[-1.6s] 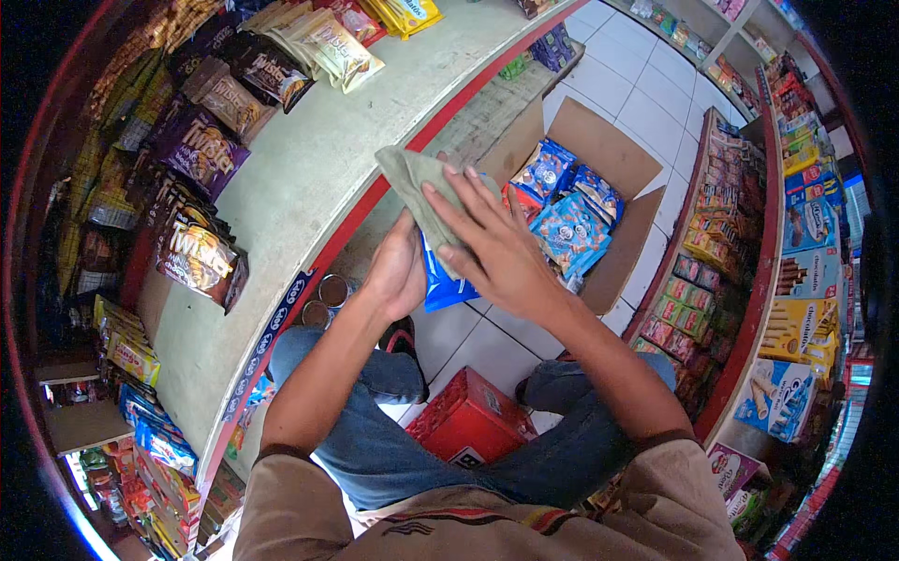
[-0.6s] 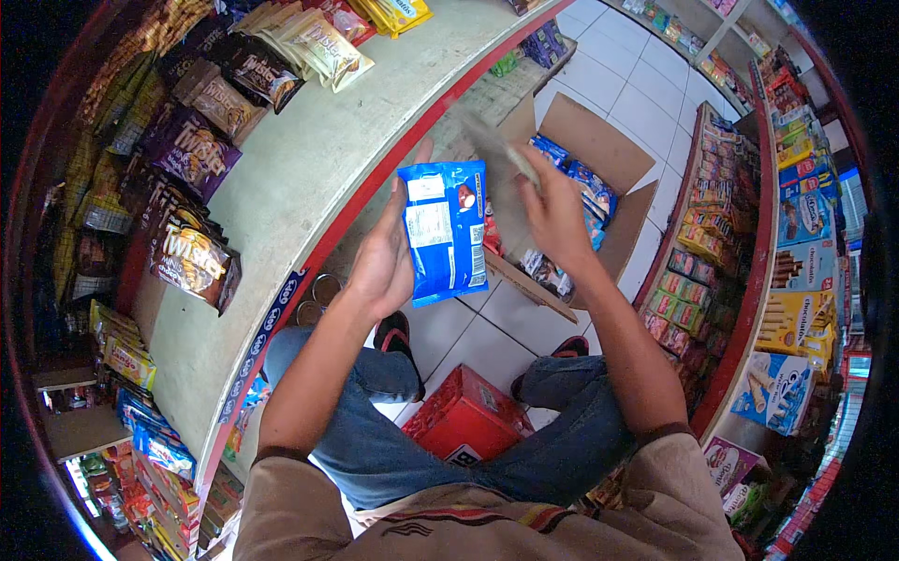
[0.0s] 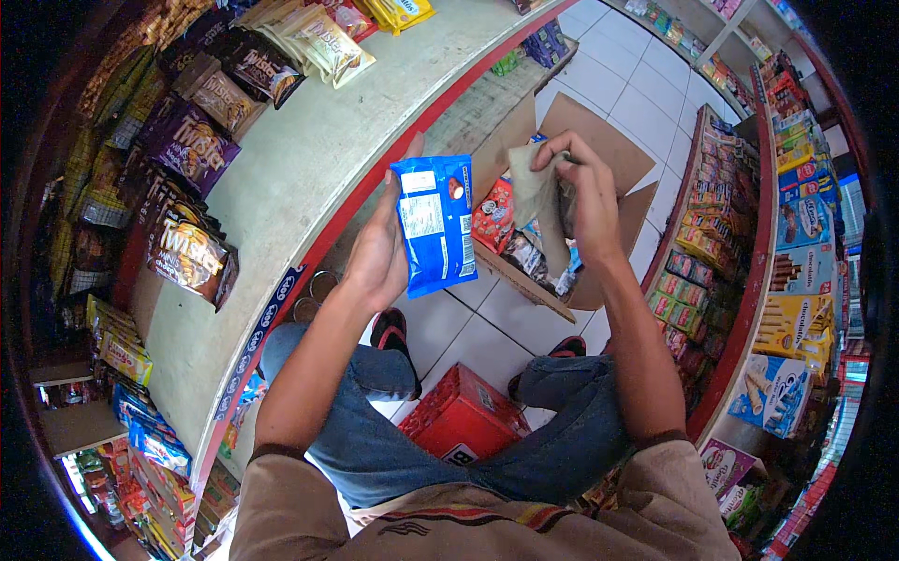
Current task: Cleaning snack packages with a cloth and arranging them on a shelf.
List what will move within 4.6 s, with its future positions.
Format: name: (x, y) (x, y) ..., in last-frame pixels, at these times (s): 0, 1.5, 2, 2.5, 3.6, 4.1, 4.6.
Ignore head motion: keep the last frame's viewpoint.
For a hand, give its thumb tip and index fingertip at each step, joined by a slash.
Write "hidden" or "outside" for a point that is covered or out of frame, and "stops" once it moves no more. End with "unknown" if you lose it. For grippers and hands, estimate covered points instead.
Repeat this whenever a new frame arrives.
grey-green cloth: (539, 199) (481, 214) (472, 235) (440, 231) (496, 208) (545, 162) (476, 189)
blue Hello Panda packet: (437, 224) (438, 231) (387, 197) (409, 215) (455, 226) (425, 203) (449, 226)
left hand: (391, 164)/(421, 143) (403, 174)/(429, 153) (340, 155)/(361, 126) (368, 165)/(389, 139) (441, 190)/(422, 172) (372, 161)/(409, 159) (392, 173)/(440, 167)
right hand: (555, 163)/(544, 161) (456, 251)/(417, 210) (474, 277)/(425, 258) (464, 255)/(418, 218) (459, 222)/(465, 188) (533, 162)/(528, 152) (485, 225)/(444, 175)

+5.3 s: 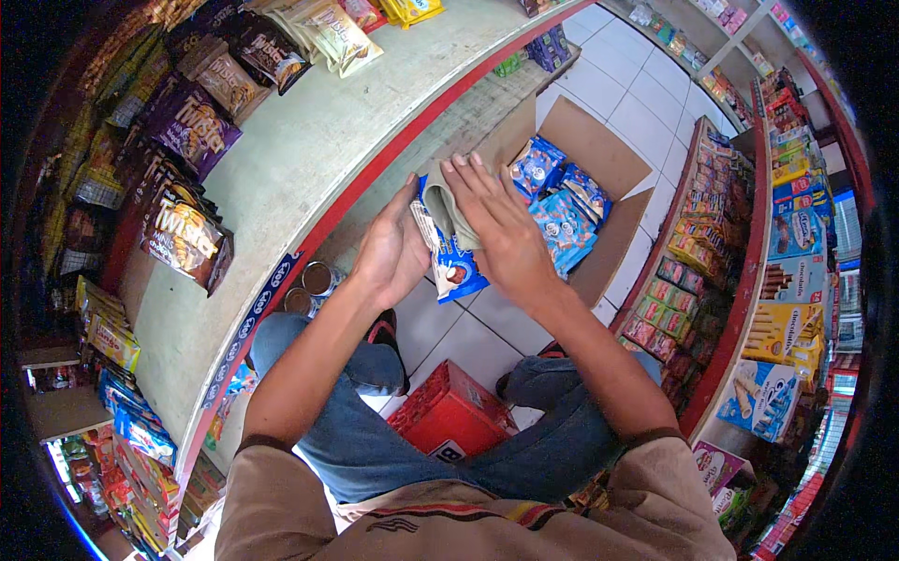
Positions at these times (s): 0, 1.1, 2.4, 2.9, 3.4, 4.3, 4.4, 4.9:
grey-green cloth: (454, 210) (472, 242) (375, 190) (379, 234) (412, 242) (409, 260) (411, 258) (474, 299)
blue Hello Panda packet: (447, 245) (382, 182) (265, 258) (106, 318) (120, 220) (115, 210) stops
left hand: (410, 172)/(452, 178) (320, 140)/(351, 109) (310, 283)/(295, 242) (131, 294)/(125, 287) (139, 219)/(132, 218) (134, 219)/(120, 218) (122, 240)/(114, 236) (408, 202)/(410, 178)
right hand: (489, 225)/(458, 162) (490, 260)/(448, 231) (370, 254)/(365, 221) (382, 269)/(380, 243) (415, 272)/(416, 249) (411, 288)/(413, 259) (413, 285)/(414, 254) (497, 303)/(476, 301)

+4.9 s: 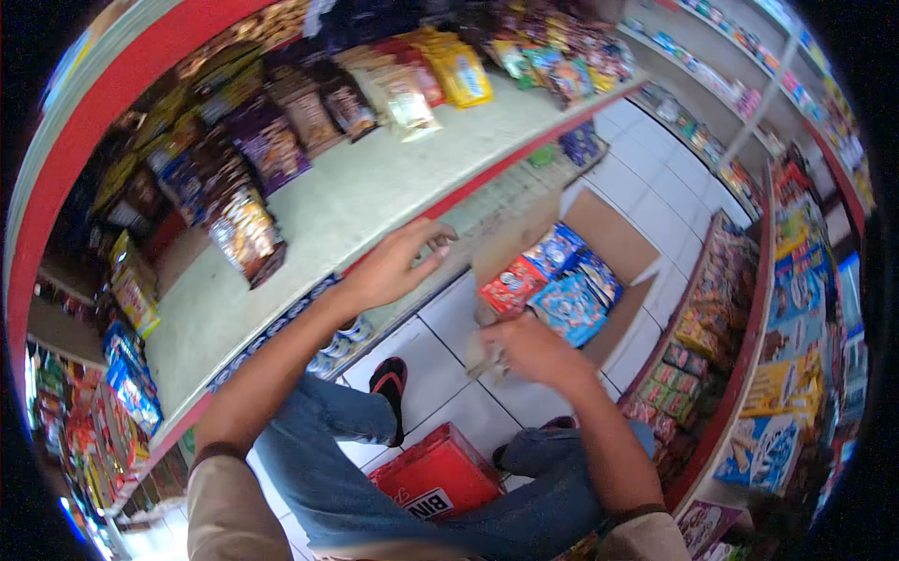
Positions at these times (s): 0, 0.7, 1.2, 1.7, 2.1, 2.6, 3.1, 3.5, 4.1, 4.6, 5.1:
grey-green cloth: (487, 351) (453, 421) (456, 418) (476, 412) (430, 422) (508, 297) (507, 295) (506, 280) (482, 308) (505, 242) (419, 258)
blue Hello Panda packet: (553, 250) (553, 250) (553, 250) (562, 245) (550, 227) (464, 229) (472, 272) (455, 284) (426, 275) (408, 260) (443, 313)
left hand: (444, 252)/(449, 233) (531, 307)/(552, 282) (537, 297)/(553, 266) (547, 279)/(546, 235) (549, 255)/(533, 220) (459, 270)/(444, 210) (474, 300)/(439, 238) (457, 290)/(450, 278) (411, 239)/(426, 245) (365, 220)/(410, 224) (418, 257)/(446, 255)
right hand: (508, 356)/(489, 354) (404, 421)/(399, 415) (412, 428)/(403, 415) (429, 410)/(429, 395) (441, 400)/(439, 396) (508, 306)/(499, 292) (483, 282)/(484, 263) (466, 302)/(473, 264) (458, 312)/(455, 290) (506, 252)/(510, 238) (432, 290)/(425, 244)

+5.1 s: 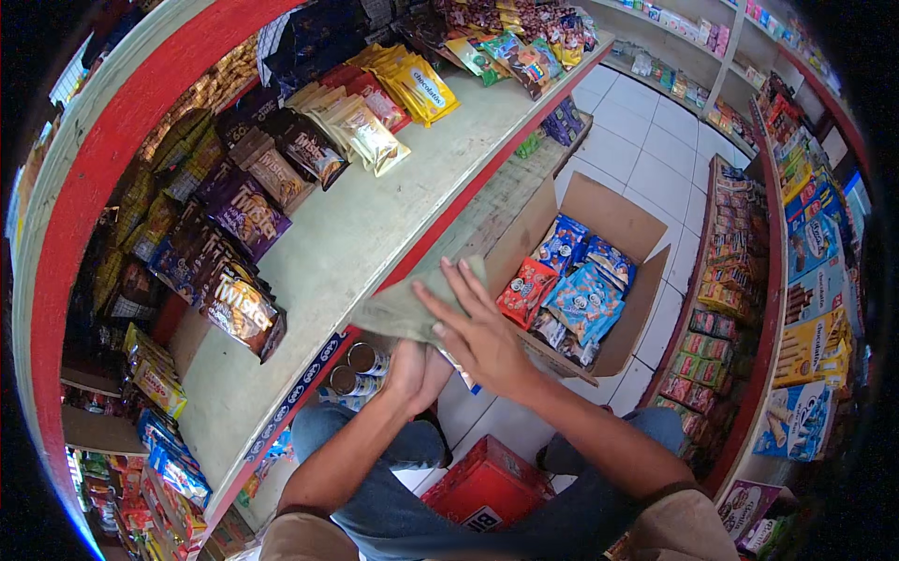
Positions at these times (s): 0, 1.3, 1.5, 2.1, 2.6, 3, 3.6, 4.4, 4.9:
grey-green cloth: (414, 304) (461, 250) (445, 280) (442, 303) (435, 328) (465, 320) (459, 302) (451, 301) (495, 273)
blue Hello Panda packet: (449, 358) (466, 322) (457, 333) (446, 321) (438, 305) (406, 301) (432, 296) (451, 328) (436, 303)
left hand: (414, 300)/(444, 286) (422, 288)/(469, 286) (412, 287)/(462, 284) (405, 284)/(454, 276) (403, 284)/(444, 277) (358, 272)/(387, 239) (403, 284)/(435, 262) (432, 300)/(464, 288) (375, 276)/(422, 268)
right hand: (434, 333)/(417, 288) (483, 277)/(481, 231) (475, 295)/(458, 251) (473, 330)/(430, 307) (459, 358)/(420, 331) (497, 341)/(458, 331) (446, 334)/(427, 285) (455, 329)/(444, 272) (495, 279)/(491, 253)

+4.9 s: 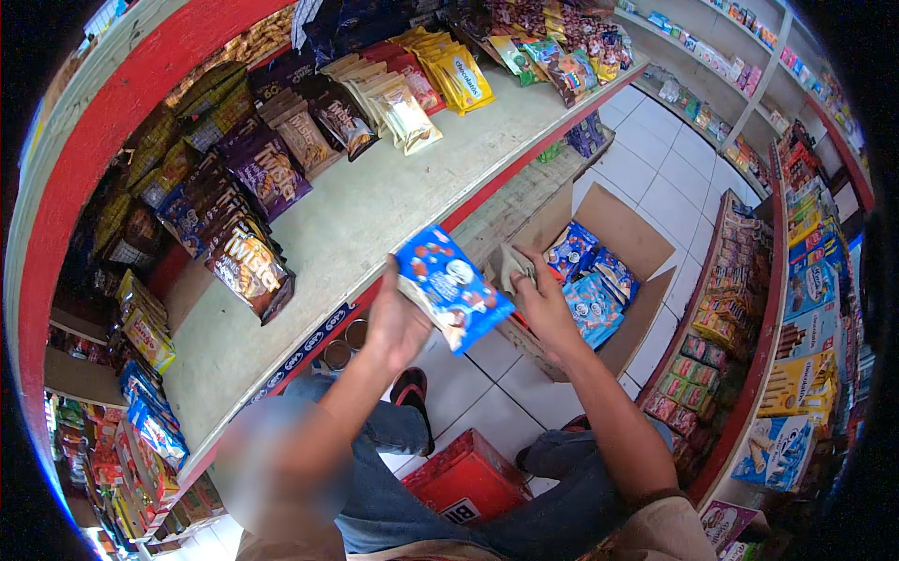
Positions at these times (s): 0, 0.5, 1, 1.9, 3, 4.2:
grey-green cloth: (511, 266) (485, 286) (455, 309) (474, 281) (448, 318) (504, 305)
blue Hello Panda packet: (451, 288) (477, 257) (419, 272) (456, 325) (449, 284) (425, 278)
left hand: (394, 252)/(440, 251) (416, 253)/(436, 247) (392, 251)/(429, 254) (433, 268)/(470, 271) (414, 249)/(444, 235) (376, 234)/(399, 207)
right hand: (511, 272)/(509, 247) (485, 288)/(496, 254) (471, 344)/(448, 286) (480, 321)/(457, 266) (467, 353)/(430, 308) (507, 319)/(492, 283)

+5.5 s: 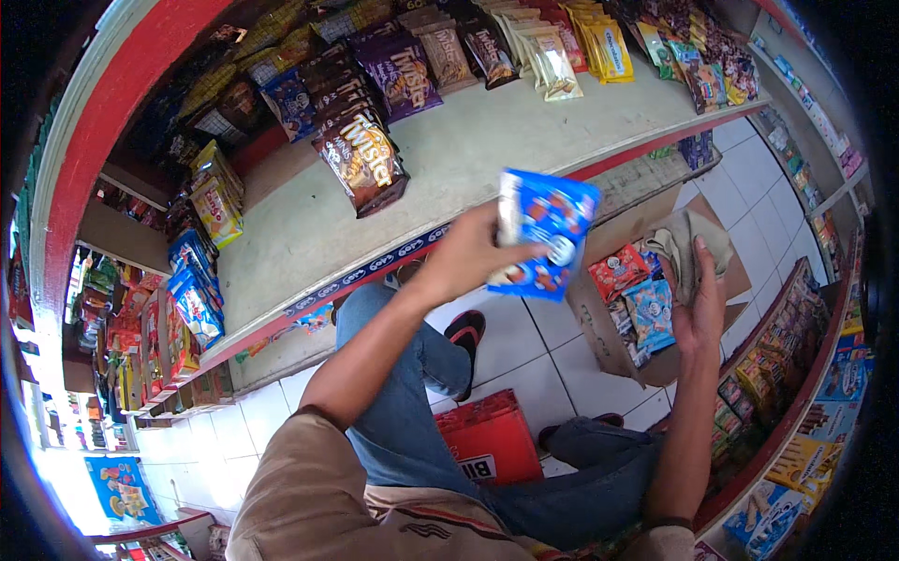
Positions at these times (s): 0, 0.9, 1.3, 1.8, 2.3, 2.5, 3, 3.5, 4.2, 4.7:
grey-green cloth: (691, 250) (627, 279) (622, 279) (610, 280) (610, 285) (609, 286) (609, 288) (607, 288) (610, 285) (586, 259)
blue Hello Panda packet: (542, 234) (290, 116) (302, 109) (290, 112) (300, 108) (299, 108) (304, 108) (301, 109) (303, 109) (292, 116)
left hand: (538, 253)/(529, 231) (290, 127)/(274, 111) (307, 111)/(285, 98) (299, 128)/(259, 115) (316, 132)/(275, 107) (317, 135)/(276, 111) (319, 137)/(282, 110) (316, 138)/(283, 114) (313, 138)/(284, 120) (335, 377)/(338, 369)
right hand: (697, 240)/(690, 230) (632, 268)/(632, 261) (625, 269)/(627, 262) (611, 270)/(614, 265) (611, 277)/(616, 272) (612, 276)/(617, 273) (608, 280)/(616, 275) (606, 281)/(613, 274) (611, 276)/(618, 268) (586, 259)/(594, 248)

